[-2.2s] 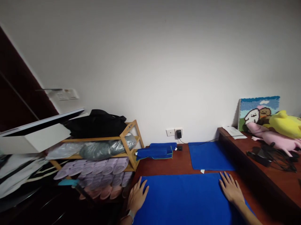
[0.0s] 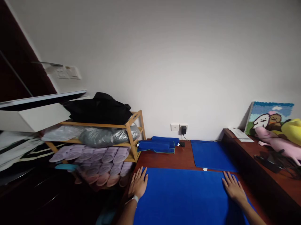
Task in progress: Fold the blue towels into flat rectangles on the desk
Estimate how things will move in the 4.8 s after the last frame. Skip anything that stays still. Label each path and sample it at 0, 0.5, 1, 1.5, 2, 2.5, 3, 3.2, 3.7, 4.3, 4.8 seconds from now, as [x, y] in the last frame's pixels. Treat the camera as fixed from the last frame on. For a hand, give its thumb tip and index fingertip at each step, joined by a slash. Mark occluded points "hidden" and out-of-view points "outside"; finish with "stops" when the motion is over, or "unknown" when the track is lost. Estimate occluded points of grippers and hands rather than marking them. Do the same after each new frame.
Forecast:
right hand: [224, 182]/[224, 174] [186, 178]/[186, 169] [205, 181]/[205, 173] [226, 182]/[227, 174] [174, 181]/[173, 171] [219, 182]/[220, 173] [225, 182]/[226, 173] [226, 182]/[226, 174] [175, 182]/[175, 173] [225, 183]/[225, 174] [213, 178]/[212, 170]

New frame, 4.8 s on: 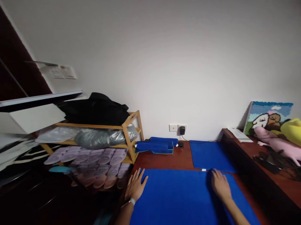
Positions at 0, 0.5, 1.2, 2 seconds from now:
right hand: [212, 179]/[211, 172] [202, 183]/[201, 174] [220, 182]/[219, 174] [193, 180]/[195, 171]

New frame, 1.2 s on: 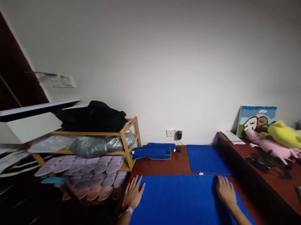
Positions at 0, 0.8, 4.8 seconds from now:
right hand: [217, 185]/[217, 177] [192, 185]/[193, 175] [217, 185]/[217, 177]

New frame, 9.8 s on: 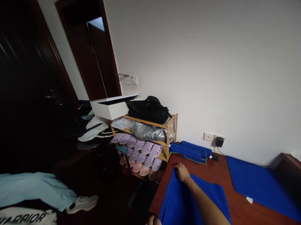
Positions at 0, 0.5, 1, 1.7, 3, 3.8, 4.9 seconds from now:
blue towel: [193, 205] [191, 200] [202, 216] outside outside outside [209, 213]
right hand: [178, 171]/[174, 168] [178, 170]/[175, 169] [223, 171]/[221, 174] outside outside outside outside

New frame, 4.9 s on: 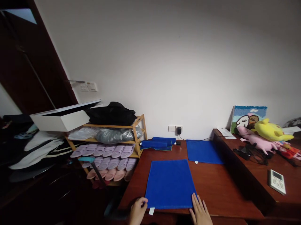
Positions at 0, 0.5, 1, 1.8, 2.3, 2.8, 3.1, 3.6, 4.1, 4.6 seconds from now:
right hand: [189, 209]/[189, 197] [185, 173]/[187, 167] [185, 167]/[188, 162] [186, 168]/[188, 163] [186, 170]/[188, 164] [187, 171]/[188, 165] [187, 170]/[188, 164] [186, 169]/[189, 164] [186, 173]/[188, 167] [186, 174]/[188, 168]

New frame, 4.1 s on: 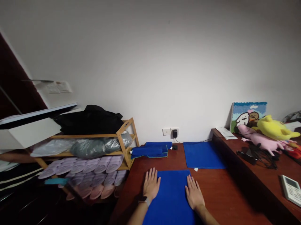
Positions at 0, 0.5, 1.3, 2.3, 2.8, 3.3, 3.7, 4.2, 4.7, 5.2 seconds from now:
left hand: [162, 177]/[160, 169] [170, 193]/[167, 182] [157, 195]/[153, 185] [151, 213]/[146, 199] [152, 213]/[149, 198] [190, 215]/[188, 199] [151, 211]/[147, 197] [151, 211]/[147, 197] [186, 198]/[185, 183] [157, 195]/[153, 183]
right hand: [186, 185]/[188, 176] [187, 186]/[188, 176] [189, 204]/[192, 191] [189, 204]/[191, 191] [190, 218]/[191, 203] [191, 220]/[190, 204] [191, 219]/[191, 204] [188, 196]/[188, 185] stops

